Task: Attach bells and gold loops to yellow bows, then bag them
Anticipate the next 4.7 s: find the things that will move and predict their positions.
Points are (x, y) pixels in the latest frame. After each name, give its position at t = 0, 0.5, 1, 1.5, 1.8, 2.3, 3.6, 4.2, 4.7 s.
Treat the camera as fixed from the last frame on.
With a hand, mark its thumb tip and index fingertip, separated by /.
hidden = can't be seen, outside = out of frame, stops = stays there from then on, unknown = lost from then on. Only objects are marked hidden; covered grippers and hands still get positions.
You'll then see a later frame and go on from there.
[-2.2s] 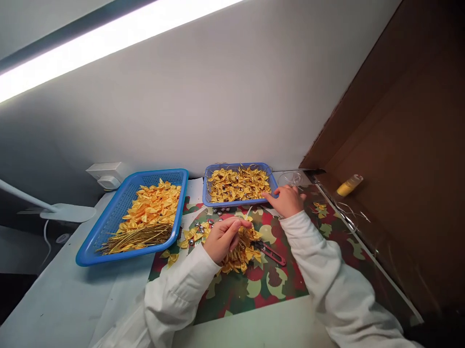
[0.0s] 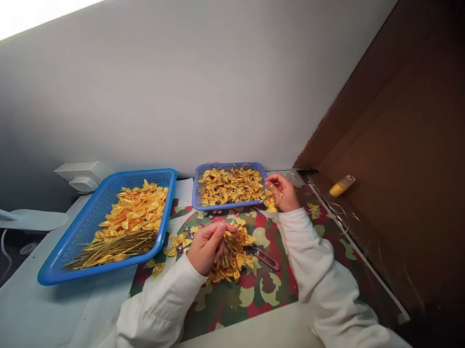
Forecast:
small cluster of yellow bows with gold loops: (270, 201) (262, 190) (260, 189) (258, 189) (261, 187) (264, 185) (280, 203) (275, 204) (277, 191)
right hand: (265, 182)/(265, 183) (255, 176)/(257, 180) (256, 177)/(254, 177) (253, 178)/(250, 178) (256, 176)/(254, 176) (263, 164)/(258, 164) (260, 188)/(267, 184) (267, 189)/(266, 190) (270, 175)/(266, 177)

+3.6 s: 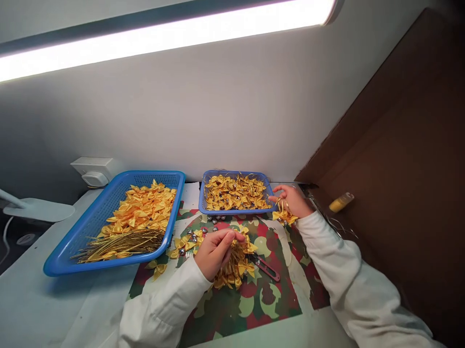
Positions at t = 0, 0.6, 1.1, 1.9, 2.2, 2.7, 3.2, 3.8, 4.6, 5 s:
large bunch of yellow bows with gold loops on a white tie: (235, 263) (235, 264) (235, 264) (235, 265) (236, 265) (236, 265) (236, 267) (240, 272) (246, 271) (246, 269)
small cluster of yellow bows with gold loops: (284, 214) (278, 214) (281, 202) (272, 210) (272, 201) (266, 190) (268, 179) (259, 244) stops
left hand: (236, 231)/(242, 243) (239, 232)/(243, 243) (238, 233)/(242, 244) (239, 233)/(244, 243) (239, 233)/(244, 245) (238, 233)/(243, 245) (238, 235)/(243, 245) (248, 243)/(252, 254) (252, 250)/(260, 260) (250, 248)/(256, 260)
right hand: (266, 197)/(272, 194) (270, 199)/(269, 200) (275, 186)/(270, 187) (264, 196)/(261, 196) (271, 187)/(267, 181) (267, 181)/(267, 181) (271, 174)/(272, 175) (265, 231)/(266, 237) (267, 245)/(257, 244) (263, 251)/(251, 251)

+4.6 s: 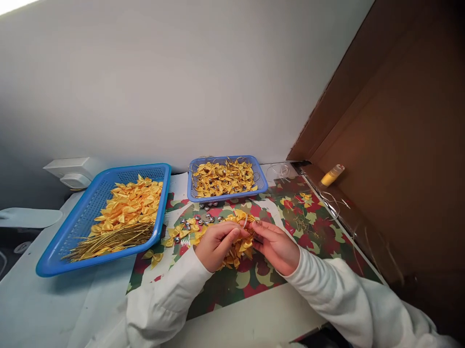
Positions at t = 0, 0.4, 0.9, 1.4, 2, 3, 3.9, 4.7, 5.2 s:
large bunch of yellow bows with gold loops on a white tie: (235, 248) (235, 247) (234, 241) (237, 240) (237, 236) (236, 248) (225, 248) (228, 253) (238, 247)
left hand: (240, 229)/(249, 237) (238, 228)/(246, 238) (223, 214)/(230, 224) (221, 212)/(226, 221) (212, 210)/(216, 219) (182, 222)/(200, 227) (199, 228)/(213, 234) (208, 213)/(218, 221) (243, 224)/(240, 230)
right hand: (253, 222)/(245, 223) (249, 228)/(239, 230) (270, 227)/(262, 220) (260, 223)/(259, 223) (271, 216)/(275, 208) (264, 219)/(271, 214) (253, 197)/(263, 180) (234, 221)/(239, 222) (227, 218)/(232, 221)

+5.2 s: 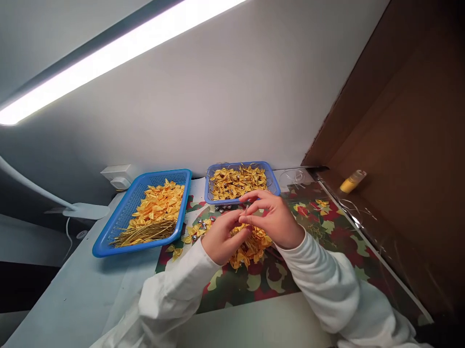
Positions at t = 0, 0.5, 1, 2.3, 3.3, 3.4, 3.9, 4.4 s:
large bunch of yellow bows with gold loops on a white tie: (247, 246) (244, 242) (240, 239) (242, 238) (242, 236) (242, 236) (242, 240) (242, 241)
left hand: (252, 225)/(250, 230) (248, 214)/(249, 226) (241, 210)/(247, 216) (235, 221)/(244, 221) (227, 223)/(230, 227) (229, 223)/(233, 229) (236, 225)/(229, 234) (238, 214)/(232, 235)
right hand: (238, 218)/(242, 220) (242, 212)/(240, 211) (247, 207)/(248, 215) (249, 213)/(248, 215) (255, 206)/(257, 209) (249, 206)/(252, 209) (241, 222)/(243, 224) (244, 224)/(247, 226)

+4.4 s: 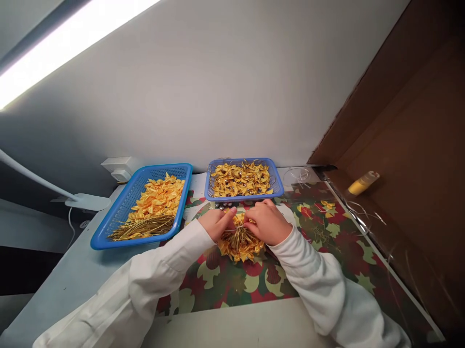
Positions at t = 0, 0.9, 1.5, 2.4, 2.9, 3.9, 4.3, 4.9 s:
large bunch of yellow bows with gold loops on a white tie: (240, 241) (240, 241) (240, 240) (240, 240) (241, 243) (232, 243) (232, 246) (237, 249)
left hand: (238, 213)/(231, 234) (231, 227)/(229, 232) (232, 231)/(227, 236) (236, 226)/(227, 235) (235, 229)/(235, 229) (226, 228)/(227, 229) (226, 229)/(222, 232) (234, 233)/(227, 233)
right hand: (244, 223)/(247, 226) (244, 220)/(248, 229) (242, 221)/(247, 228) (241, 224)/(245, 228) (241, 228)/(236, 228) (238, 233)/(230, 224) (232, 231)/(230, 224) (233, 231)/(232, 230)

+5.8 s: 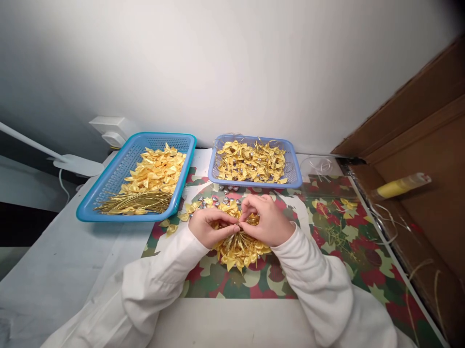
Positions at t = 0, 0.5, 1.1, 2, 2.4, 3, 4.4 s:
right hand: (243, 223)/(244, 216) (244, 219)/(240, 214) (239, 221)/(239, 226) (244, 222)/(247, 226) (243, 222)/(247, 228) (244, 219)/(242, 225) (243, 222)/(242, 227)

